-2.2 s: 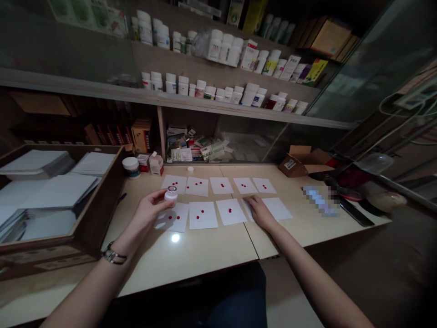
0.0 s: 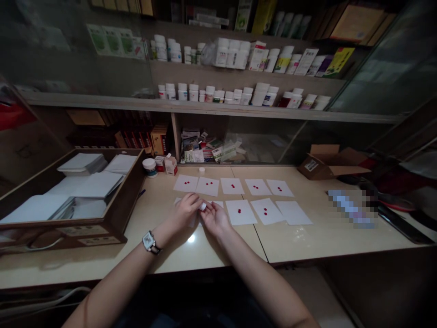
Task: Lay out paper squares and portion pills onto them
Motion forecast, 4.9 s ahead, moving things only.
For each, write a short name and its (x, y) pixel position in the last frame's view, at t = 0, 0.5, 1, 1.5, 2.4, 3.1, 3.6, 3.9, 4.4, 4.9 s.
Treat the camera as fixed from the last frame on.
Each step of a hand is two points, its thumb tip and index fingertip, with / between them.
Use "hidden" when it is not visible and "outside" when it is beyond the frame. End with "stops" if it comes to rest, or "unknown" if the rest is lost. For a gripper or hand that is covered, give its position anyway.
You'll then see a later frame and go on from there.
small white pill bottle: (201, 206) (201, 205) (196, 201) (193, 201) (191, 199) stops
pair of red pills: hidden (205, 209) (201, 200) (238, 204) (292, 210) (289, 210) (287, 211) stops
left hand: (197, 209)/(204, 206) (195, 206)/(203, 203) (196, 206)/(199, 196) (199, 205)/(198, 196) (195, 203)/(195, 194) stops
right hand: (210, 203)/(208, 198) (209, 203)/(209, 200) (211, 207)/(213, 199) (292, 211)/(285, 204) (299, 213)/(293, 204) (294, 213)/(289, 208) (293, 216)/(287, 212) (293, 212)/(289, 206) (195, 191)/(186, 188) (199, 193)/(182, 181)

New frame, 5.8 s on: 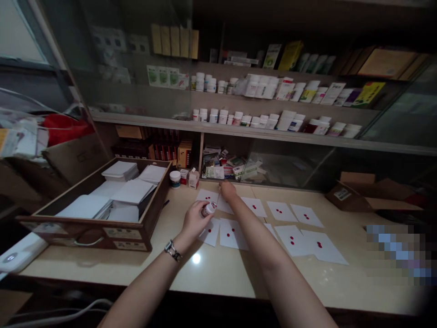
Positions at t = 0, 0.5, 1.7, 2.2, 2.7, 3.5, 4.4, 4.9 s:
small white pill bottle: (208, 210) (209, 207) (215, 217) (212, 209) (215, 212) (204, 180) stops
small white bottle cap: (221, 184) (213, 200) (216, 207) (214, 203) (217, 206) (205, 176) stops
pill jar with dark blue label: (175, 179) (175, 179) (175, 179) (175, 179) (175, 179) (175, 179) (175, 179) (191, 181)
wide white jar lid: (175, 174) (175, 174) (175, 174) (175, 174) (175, 174) (175, 174) (174, 174) (192, 174)
left hand: (210, 215)/(211, 204) (211, 214)/(209, 204) (216, 218)/(218, 213) (216, 216)/(212, 207) (217, 219)/(214, 209) (200, 208)/(196, 195) (197, 210)/(195, 201) (191, 202)/(182, 192)
right hand: (221, 187)/(220, 187) (215, 204)/(211, 199) (220, 208)/(214, 204) (215, 208)/(211, 196) (212, 211)/(209, 201) (202, 179)/(204, 177) (173, 180)/(175, 173) (187, 180)/(192, 172)

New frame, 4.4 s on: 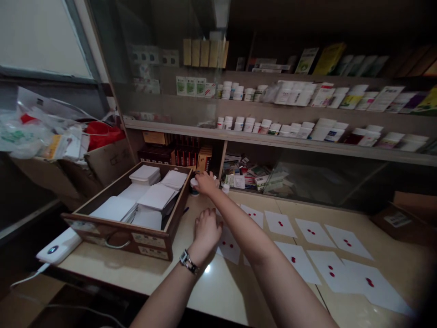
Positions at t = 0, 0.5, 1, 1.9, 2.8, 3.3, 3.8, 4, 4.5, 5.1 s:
pill jar with dark blue label: (195, 187) (213, 191) (242, 237) (229, 222) (228, 233) (228, 217) (218, 211) (218, 213) (234, 219) (237, 222)
wide white jar lid: (194, 181) (215, 184) (245, 228) (236, 214) (235, 217) (243, 190) (236, 194) stops
left hand: (217, 222)/(215, 211) (211, 212)/(203, 202) (244, 240)/(240, 223) (232, 228)/(228, 212) (225, 223)/(230, 226) (230, 222)/(225, 210) (224, 218)/(217, 205) (221, 219)/(219, 204) (226, 226)/(237, 216) (229, 228)/(242, 219)
right hand: (193, 187)/(195, 181) (209, 190)/(213, 182) (239, 232)/(237, 221) (231, 223)/(229, 205) (245, 228)/(226, 212) (241, 195)/(241, 188) (239, 199)/(239, 197) (240, 192)/(238, 188) (236, 213)/(234, 210) (239, 216)/(237, 211)

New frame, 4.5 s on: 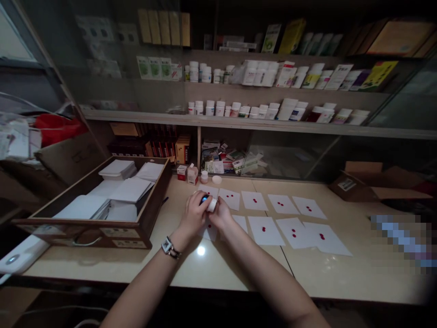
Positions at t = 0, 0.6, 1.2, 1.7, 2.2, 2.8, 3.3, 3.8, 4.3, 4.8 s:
pill jar with dark blue label: (208, 201) (211, 203) (207, 203) (198, 197) (191, 194) (192, 194) (205, 203) (213, 206) (211, 205) (206, 204)
left hand: (203, 208)/(213, 199) (205, 210)/(217, 200) (202, 209)/(210, 197) (199, 204)/(198, 190) (194, 200)/(190, 187) (195, 199)/(190, 187) (202, 208)/(207, 194) (206, 210)/(218, 202) (205, 210)/(216, 201) (201, 210)/(213, 199)
right hand: (213, 196)/(211, 194) (216, 198)/(213, 194) (218, 200)/(214, 196) (216, 198)/(218, 194) (205, 191)/(201, 181) (201, 197)/(196, 185) (218, 199)/(215, 198) unknown

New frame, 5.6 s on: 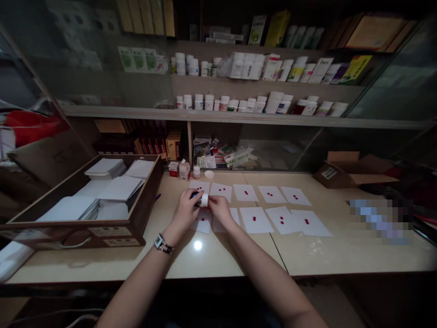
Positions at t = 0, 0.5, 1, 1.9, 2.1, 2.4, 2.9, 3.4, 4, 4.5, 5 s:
pill jar with dark blue label: (200, 199) (200, 199) (201, 202) (187, 190) (190, 192) (193, 193) (200, 200) (201, 201) (208, 200) stops
left hand: (196, 205)/(205, 192) (198, 205)/(204, 192) (201, 207)/(206, 194) (194, 195)/(187, 184) (195, 196)/(189, 184) (196, 198)/(192, 186) (201, 207)/(205, 193) (201, 207)/(207, 194) (201, 206)/(213, 197) stops
right hand: (204, 200)/(201, 201) (210, 200)/(208, 196) (212, 205)/(209, 208) (223, 194)/(221, 194) (224, 195)/(221, 193) (222, 189)/(218, 187) (208, 202)/(208, 208) (209, 205)/(210, 209) (216, 197)/(209, 194) (212, 199)/(210, 195) (211, 200)/(210, 196)

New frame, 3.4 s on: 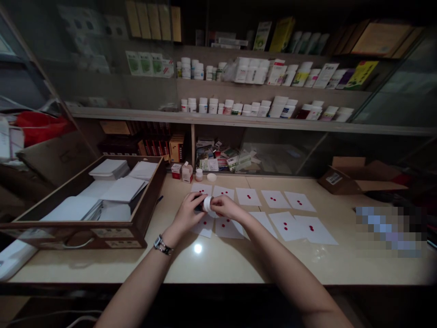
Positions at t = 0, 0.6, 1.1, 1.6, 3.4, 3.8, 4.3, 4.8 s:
right hand: (211, 208)/(213, 213) (219, 200)/(212, 197) (214, 202)/(213, 198) (213, 203)/(212, 199) unknown

